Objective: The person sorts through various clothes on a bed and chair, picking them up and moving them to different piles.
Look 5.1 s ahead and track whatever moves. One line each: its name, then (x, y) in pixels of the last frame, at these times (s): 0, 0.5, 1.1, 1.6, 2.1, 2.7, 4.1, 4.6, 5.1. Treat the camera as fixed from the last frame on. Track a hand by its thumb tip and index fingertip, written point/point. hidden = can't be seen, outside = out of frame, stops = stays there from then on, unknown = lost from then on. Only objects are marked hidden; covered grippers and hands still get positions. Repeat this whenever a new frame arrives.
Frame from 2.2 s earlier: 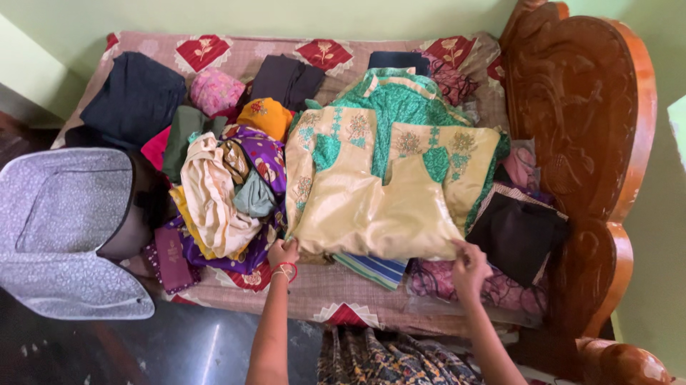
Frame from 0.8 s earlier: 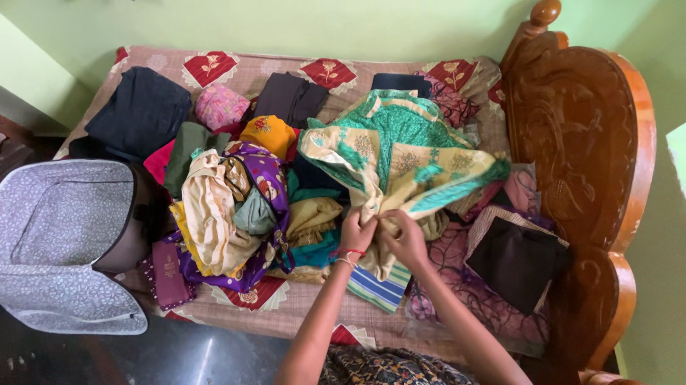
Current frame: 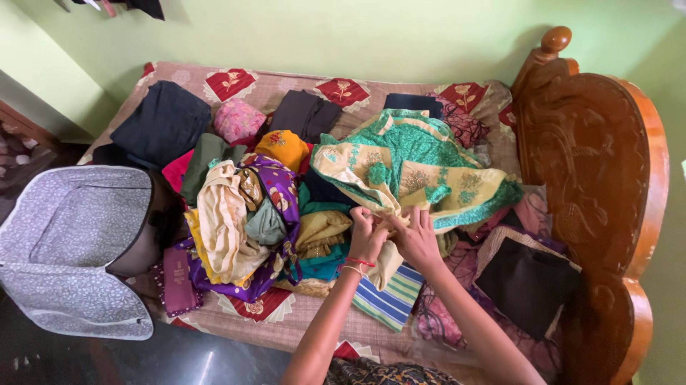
gold and green dress: (405, 180) (403, 180) (384, 283) outside (391, 365) (545, 63) (433, 211) (426, 210) (415, 206)
left hand: (384, 227)/(370, 214) (386, 244)/(383, 220) (309, 330)/(293, 249) outside/(192, 357) (355, 303)/(355, 257) outside (391, 324)/(404, 307) (390, 336)/(405, 318) (394, 335)/(404, 313)
right hand: (395, 237)/(385, 213) (406, 196)/(406, 186) (477, 191)/(522, 188) (408, 315)/(430, 305) (475, 327)/(486, 290) outside (447, 263)/(466, 269) (471, 199)/(505, 198) (385, 208)/(394, 189)

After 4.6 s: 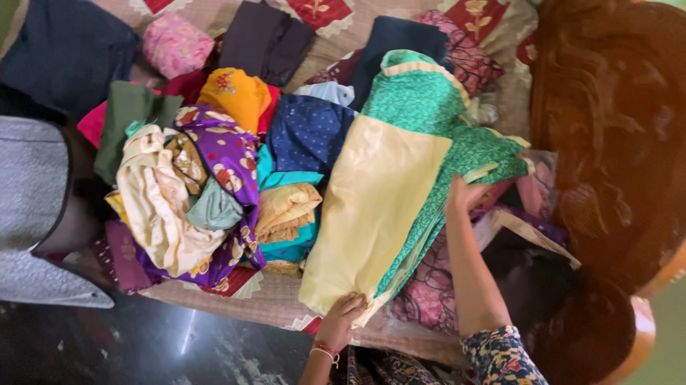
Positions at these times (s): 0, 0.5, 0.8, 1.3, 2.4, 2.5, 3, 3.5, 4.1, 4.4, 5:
gold and green dress: (399, 182) (385, 176) (379, 175) (388, 176) (371, 203) (375, 195) (380, 182) (384, 158) (394, 154) (388, 159) (394, 173)
left hand: (348, 321)/(365, 303) (351, 322)/(364, 300) (355, 320)/(362, 297) (352, 327)/(364, 302) (338, 327)/(354, 306) (339, 324)/(356, 307) (330, 199)/(336, 190) (361, 207)/(336, 179) (362, 184)/(346, 187) (362, 184)/(347, 192) (307, 190)/(316, 168)
right hand: (454, 169)/(493, 169) (351, 177)/(362, 152) (392, 241)/(409, 227) (376, 262)/(402, 242) (348, 311)/(353, 279) (350, 305)/(347, 281) (375, 243)/(373, 240) (386, 194)/(398, 217) (377, 230)/(393, 197) (389, 219)/(373, 193) (409, 232)/(397, 205)

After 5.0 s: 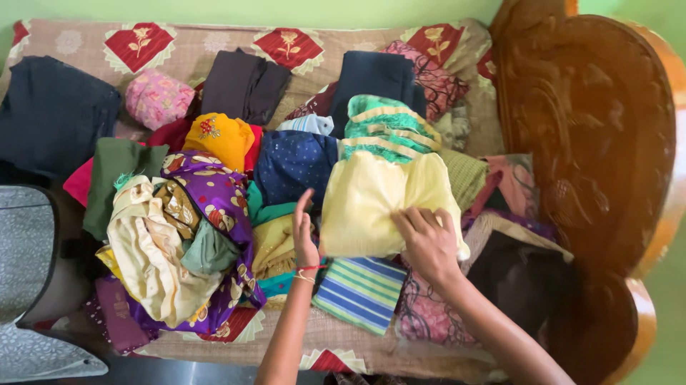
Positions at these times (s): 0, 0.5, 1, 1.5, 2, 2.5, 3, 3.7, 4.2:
gold and green dress: (388, 187) (377, 319) (370, 275) (365, 280) (366, 276) (379, 265) stops
left hand: (309, 214)/(313, 194) (339, 304)/(349, 291) (326, 276)/(315, 259) (370, 296)/(364, 257) (368, 294)/(363, 248) (357, 304)/(357, 276) (242, 348)/(243, 333) outside/(113, 379) (89, 314)/(91, 297)
right hand: (409, 241)/(395, 217) (394, 369)/(389, 342) (373, 251)/(372, 224) (377, 282)/(381, 260) (378, 272)/(380, 250) (380, 278)/(387, 254) (294, 311)/(295, 298) (171, 362)/(182, 317) (117, 287)/(132, 222)

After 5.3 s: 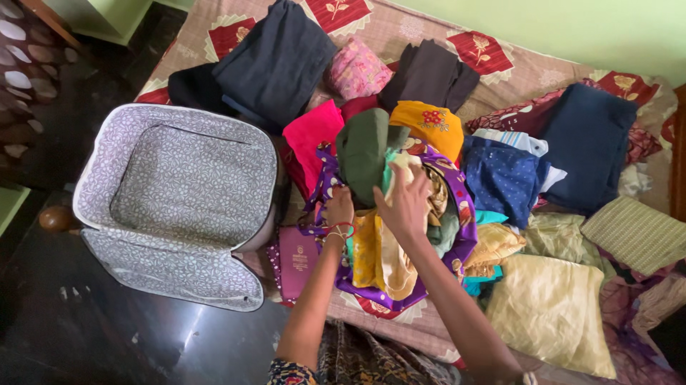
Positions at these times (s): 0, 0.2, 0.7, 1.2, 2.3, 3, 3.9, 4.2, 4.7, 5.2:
dark olive green garment: (364, 148) (367, 143) (372, 156) (397, 227) (494, 364) (503, 363) (549, 319) (512, 299) (515, 302) (537, 310)
left hand: (350, 191)/(345, 189) (355, 202)/(345, 191) (338, 210)/(339, 201) (360, 221)/(386, 218) (473, 350)/(516, 356) (470, 348)/(504, 345) (485, 295)/(488, 296) (464, 283)/(464, 285) (455, 283)/(450, 274) (510, 297)/(501, 280)
right hand: (377, 191)/(394, 164) (346, 170)/(375, 143) (369, 167)/(379, 158) (452, 255)/(451, 232) outside outside outside/(675, 373) (561, 313)/(591, 314) (581, 315)/(602, 314) (576, 341)/(604, 335)

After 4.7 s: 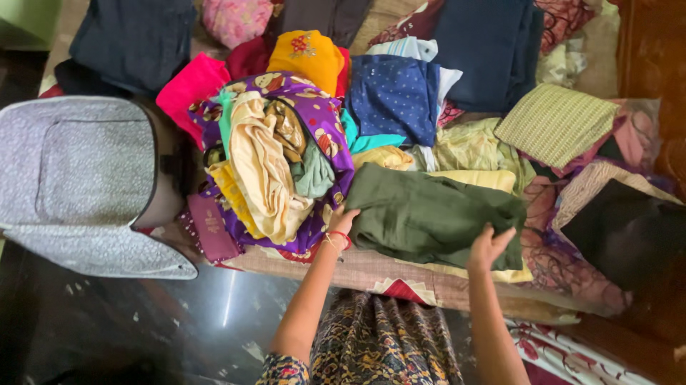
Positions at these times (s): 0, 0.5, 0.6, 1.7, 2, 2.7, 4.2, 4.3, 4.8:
dark olive green garment: (434, 217) (456, 226) (471, 229) (510, 220) (518, 235) (508, 246) (497, 244) (503, 246) (586, 268)
pale green patterned cloth: (477, 148) (477, 148) (477, 148) (477, 148) (477, 148) (481, 145) (491, 107) (501, 90) (482, 203)
left hand: (359, 210)/(358, 202) (400, 213)/(390, 198) (428, 221)/(418, 202) (505, 252)/(503, 219) (518, 252)/(524, 239) (503, 164)/(493, 148) (485, 102)/(475, 102) (495, 94)/(483, 91) (502, 251)/(499, 202)
right hand: (485, 217)/(509, 212) (484, 244)/(510, 233) (486, 247)/(510, 235) (531, 240)/(520, 235) (526, 239)/(522, 237) (513, 243)/(516, 244) (509, 243)/(513, 242) (515, 243)/(517, 242) (597, 269)/(602, 260)

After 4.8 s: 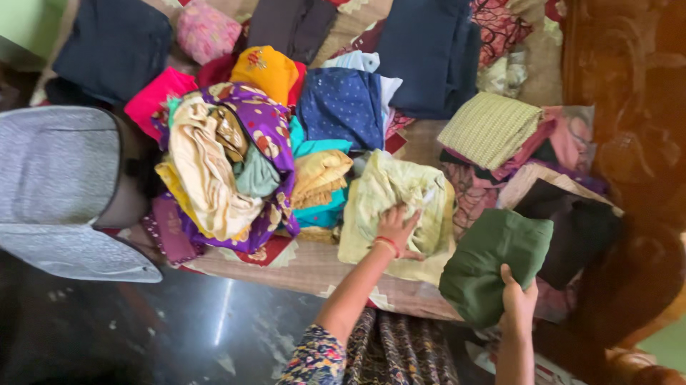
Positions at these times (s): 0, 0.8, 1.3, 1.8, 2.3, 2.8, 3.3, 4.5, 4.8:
dark olive green garment: (493, 264) (495, 261) (491, 264) (487, 271) (435, 210) (415, 226) (432, 237) stops
pale green patterned cloth: (402, 203) (398, 194) (399, 195) (394, 188) (346, 182) (377, 172) (397, 192) (351, 181) (351, 181)
left hand: (421, 249)/(418, 203) (408, 231)/(407, 183) (416, 244)/(413, 200) (401, 202)/(393, 188) (303, 189)/(321, 175) (380, 198)/(383, 184) (417, 247)/(426, 212) (218, 171)/(191, 146) (223, 177)/(203, 148)
right hand: (501, 264)/(509, 257) (504, 260)/(505, 257) (502, 263)/(501, 260) (494, 270)/(496, 266) (444, 209)/(443, 205) (423, 192)/(421, 190) (469, 213)/(465, 214) (213, 138)/(218, 105) (228, 124)/(233, 120)

